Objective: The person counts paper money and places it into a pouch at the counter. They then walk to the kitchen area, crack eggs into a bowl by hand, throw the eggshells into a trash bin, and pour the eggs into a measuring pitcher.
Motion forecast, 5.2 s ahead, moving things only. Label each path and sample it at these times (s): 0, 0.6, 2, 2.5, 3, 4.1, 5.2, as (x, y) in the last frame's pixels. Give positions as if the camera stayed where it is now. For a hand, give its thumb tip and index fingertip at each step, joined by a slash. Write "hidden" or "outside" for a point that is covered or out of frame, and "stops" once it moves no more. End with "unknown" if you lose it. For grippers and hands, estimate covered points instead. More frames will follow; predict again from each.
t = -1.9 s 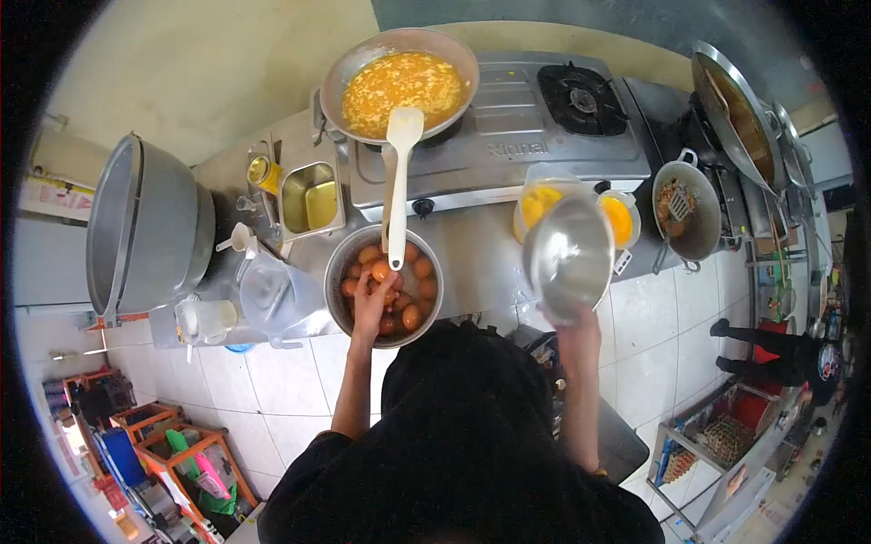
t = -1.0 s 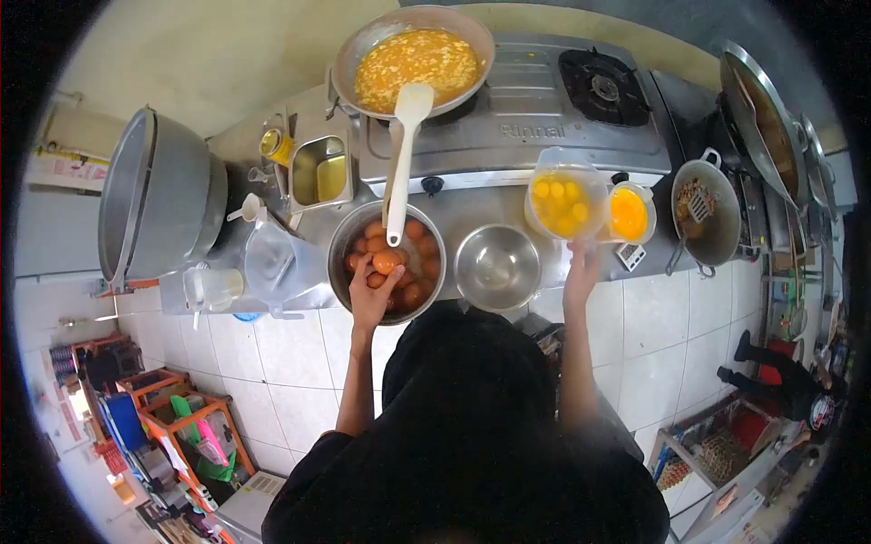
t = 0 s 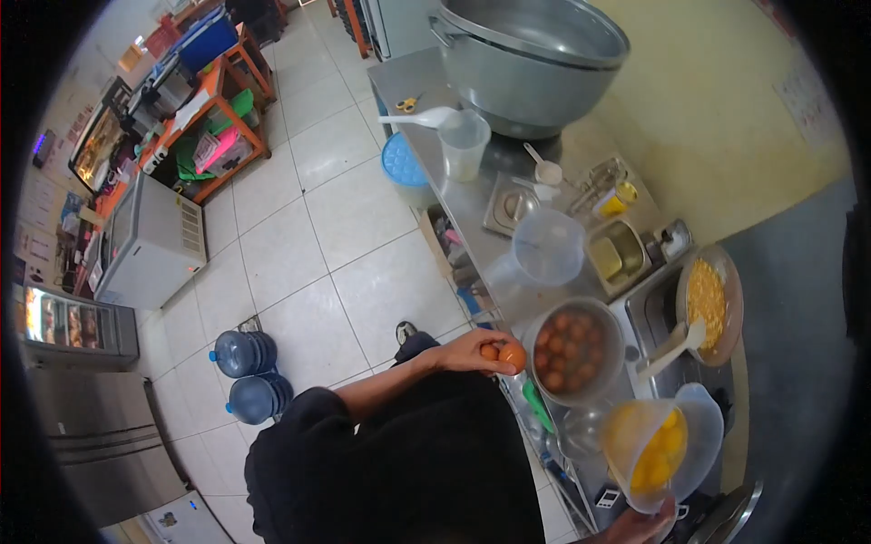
clear plastic pitcher of whole yolks: (659, 446) (369, 101) (410, 57) stops
brown egg: (512, 356) (283, 246) (313, 160) (533, 346) (622, 425) (624, 437) (616, 421)
brown egg: (490, 351) (271, 258) hidden (516, 334) (609, 402) (624, 420) (618, 413)
left hand: (510, 370)/(519, 350) (289, 248)/(292, 241) (313, 165)/(321, 168) (534, 359)/(543, 346) (614, 393)/(623, 396) (622, 441)/(631, 427) (612, 420)/(629, 420)
right hand: (670, 499)/(671, 486) (400, 106)/(403, 111) (374, 257)/(377, 260) (511, 362)/(546, 354) (610, 421)/(633, 432) (618, 444)/(633, 434) (607, 436)/(623, 429)

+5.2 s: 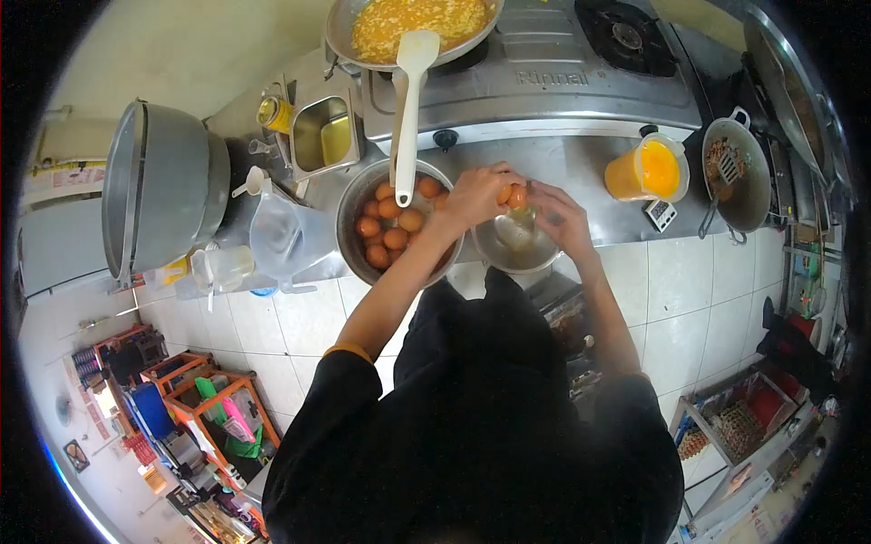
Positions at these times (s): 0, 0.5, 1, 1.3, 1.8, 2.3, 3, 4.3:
brown egg: (517, 197) (589, 310) hidden hidden hidden hidden hidden hidden
brown egg: (502, 194) (457, 227) (412, 215) (390, 209) (432, 211) (479, 213) (509, 202) hidden
brown egg: hidden hidden hidden (422, 201) (454, 226) (520, 210) (528, 203) hidden
left hand: (511, 204)/(522, 181) (486, 221)/(482, 200) (439, 190)/(425, 182) (416, 201)/(414, 193) (420, 208)/(451, 192) (504, 216)/(500, 185) (524, 220)/(526, 186) (429, 189)/(408, 182)
right hand: (538, 212)/(534, 190) (574, 300)/(595, 287) (573, 297)/(591, 282) (457, 239)/(453, 214) (448, 240)/(465, 210) (518, 222)/(527, 186) (533, 216)/(531, 191) (575, 291)/(592, 269)

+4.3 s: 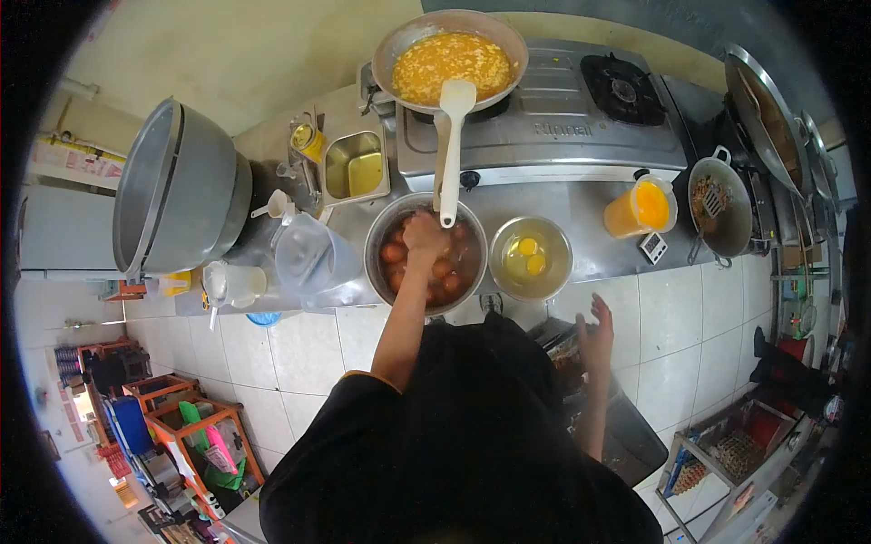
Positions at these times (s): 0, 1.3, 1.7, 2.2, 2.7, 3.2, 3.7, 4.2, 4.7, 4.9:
brown egg: hidden (509, 230) (518, 228) (531, 234) (513, 231) (493, 229) (472, 226) (503, 224) (521, 232) (524, 240)
brown egg: hidden (539, 222) (542, 228) (548, 239) hidden hidden hidden hidden hidden hidden
brown egg: hidden hidden hidden hidden hidden (458, 223) (503, 229) (535, 223) (538, 232) (538, 237)
left hand: (451, 225)/(431, 217) (523, 227)/(519, 202) (538, 242)/(533, 217) (543, 248)/(542, 228) (463, 248)/(450, 237) (465, 228)/(457, 231) (466, 220)/(482, 209) (522, 224)/(520, 203) (544, 248)/(542, 218) (539, 250)/(542, 222)
right hand: (583, 316)/(596, 295) (535, 233)/(544, 202) (548, 241)/(543, 211) (550, 249)/(549, 220) (597, 350)/(619, 330) (553, 273)/(559, 251) (487, 246)/(505, 208) (544, 223)/(547, 201) (547, 246)/(544, 224) (546, 248)/(543, 228)

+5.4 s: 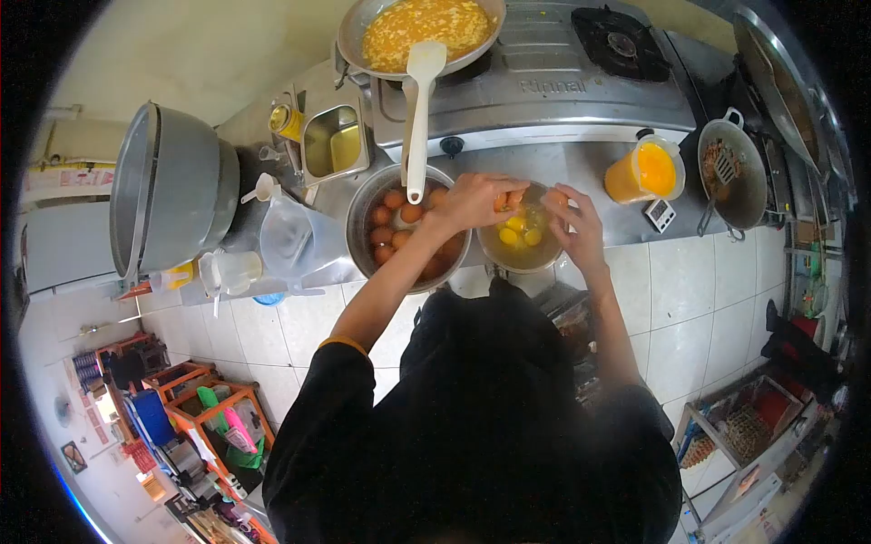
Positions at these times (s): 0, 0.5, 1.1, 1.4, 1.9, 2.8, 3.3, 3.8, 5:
brown egg: (499, 201) (414, 217) (402, 226) (395, 231) (474, 212) (524, 201) (510, 202) hidden hidden
brown egg: (554, 200) (597, 335) hidden hidden hidden hidden hidden hidden hidden
light brown egg: hidden hidden (437, 194) (425, 213) (497, 205) (549, 215) (563, 213) (623, 316) (521, 204)
left hand: (517, 215)/(529, 185) (442, 212)/(436, 195) (439, 203)/(429, 187) (416, 217)/(416, 202) (465, 207)/(473, 179) (525, 216)/(529, 183) (508, 203)/(521, 184) (543, 280)/(560, 246) (493, 199)/(499, 180)
right hand: (552, 217)/(544, 195) (586, 346)/(611, 325) (517, 243)/(517, 217) (436, 228)/(425, 196) (493, 216)/(509, 182) (534, 212)/(533, 187) (550, 205)/(548, 186) (607, 296)/(625, 286) (511, 215)/(532, 185)

